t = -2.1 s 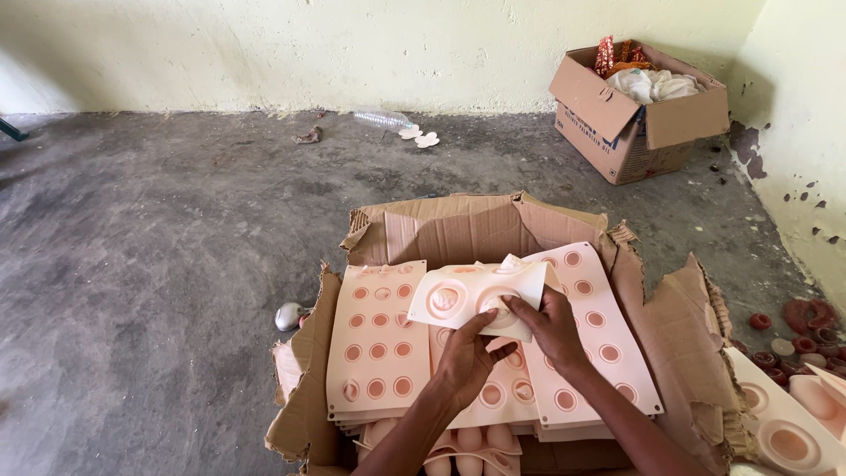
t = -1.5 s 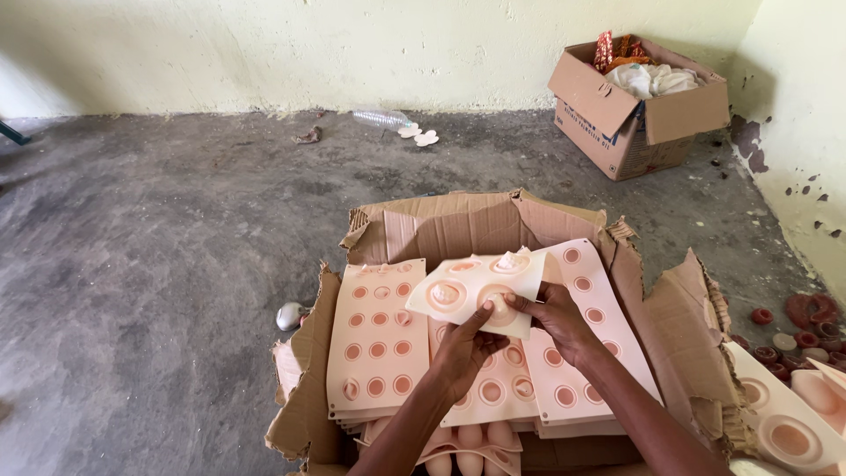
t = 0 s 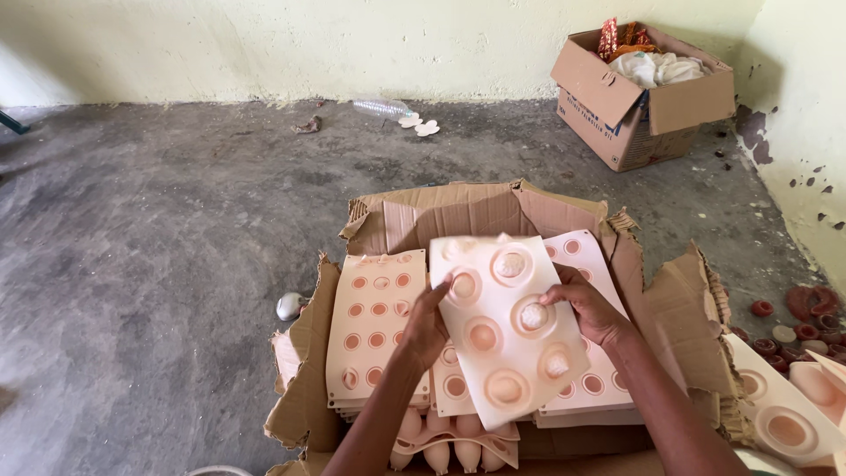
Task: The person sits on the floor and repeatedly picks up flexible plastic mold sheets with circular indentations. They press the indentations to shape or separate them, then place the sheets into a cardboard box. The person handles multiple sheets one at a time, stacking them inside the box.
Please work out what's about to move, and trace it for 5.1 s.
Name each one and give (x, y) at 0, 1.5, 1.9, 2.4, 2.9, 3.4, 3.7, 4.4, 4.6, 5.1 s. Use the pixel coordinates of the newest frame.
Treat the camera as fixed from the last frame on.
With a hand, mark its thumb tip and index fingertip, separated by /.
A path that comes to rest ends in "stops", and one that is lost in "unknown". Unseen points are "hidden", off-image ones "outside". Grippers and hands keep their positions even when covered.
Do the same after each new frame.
pale pink mold sheet with ridged conical cavities: (506, 327) (528, 314) (523, 312) (524, 301) (517, 292) (504, 301) (502, 291) (512, 301) (494, 294) (479, 296)
left hand: (447, 280)/(461, 275) (502, 330)/(495, 289) (494, 327)/(499, 299) (481, 306)/(499, 294) (479, 291)/(497, 288) (445, 271)/(471, 272) (451, 269)/(457, 263) (458, 275)/(475, 278) (438, 267)/(451, 264) (412, 259)/(419, 248)
right hand: (546, 294)/(530, 278) (566, 254)/(549, 257) (565, 252)/(550, 255) (574, 254)/(555, 258) (577, 267)/(573, 263) (562, 282)/(553, 265) (572, 257)/(545, 260) (556, 263)/(540, 263) (557, 257)/(536, 256) (529, 276)/(524, 278)

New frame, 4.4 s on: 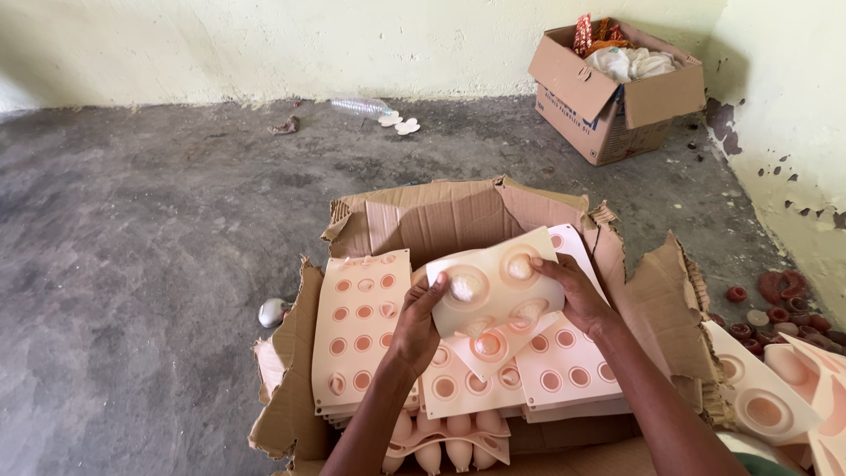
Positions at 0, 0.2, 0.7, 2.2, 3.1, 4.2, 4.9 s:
pale pink mold sheet with ridged conical cavities: (496, 300) (477, 294) (463, 297) (521, 413) (514, 445) (486, 459) hidden
left hand: (441, 276)/(458, 278) (421, 270)/(434, 265) (394, 262)/(401, 251) (464, 407)/(461, 389) (456, 451)/(469, 433) (469, 406)/(474, 400) (469, 421)/(475, 405)
right hand: (538, 261)/(522, 261) (538, 255)/(517, 255) (512, 274)/(506, 277) (568, 442)/(556, 396) outside/(546, 424) (498, 451)/(486, 433) (448, 470)/(438, 453)

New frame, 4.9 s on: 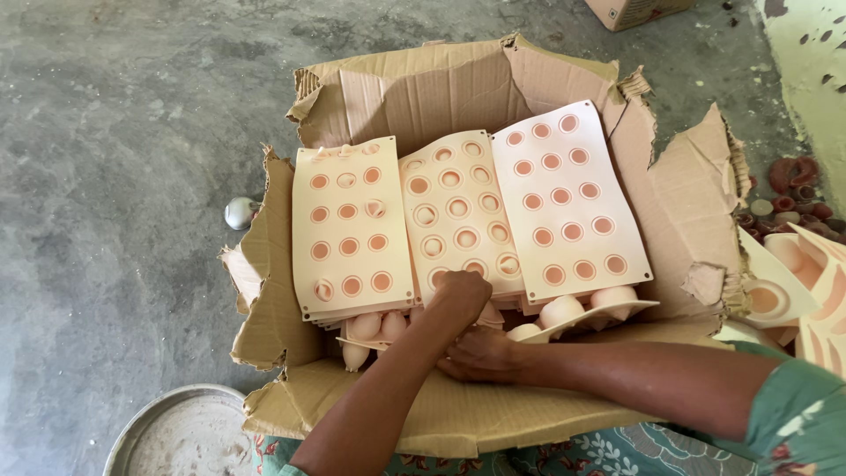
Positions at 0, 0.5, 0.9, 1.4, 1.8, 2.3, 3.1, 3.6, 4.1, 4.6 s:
pale pink mold sheet with deep round cups: (582, 313) (582, 313) (582, 313) (564, 340) (565, 328) (536, 342) (559, 336) stops
cream mold sheet with large round cavities: (767, 284) (767, 284) (767, 284) (767, 284) (767, 284) (767, 284) (767, 284) (767, 284) (765, 250) outside
left hand: (465, 319)/(471, 302) (474, 321)/(474, 318) (499, 267)/(498, 264) (509, 346)/(515, 333) (513, 351)/(513, 334) (531, 314)/(526, 304) (506, 290)/(494, 231) (506, 294)/(497, 233) (512, 295)/(499, 232) (528, 243)/(511, 218)
right hand: (445, 365)/(434, 350) (456, 367)/(444, 354) (512, 389)/(485, 350) (604, 312)/(602, 314) (600, 311)/(607, 305) (591, 316)/(603, 311) (674, 280)/(672, 268) outside (786, 281)/(822, 262) outside

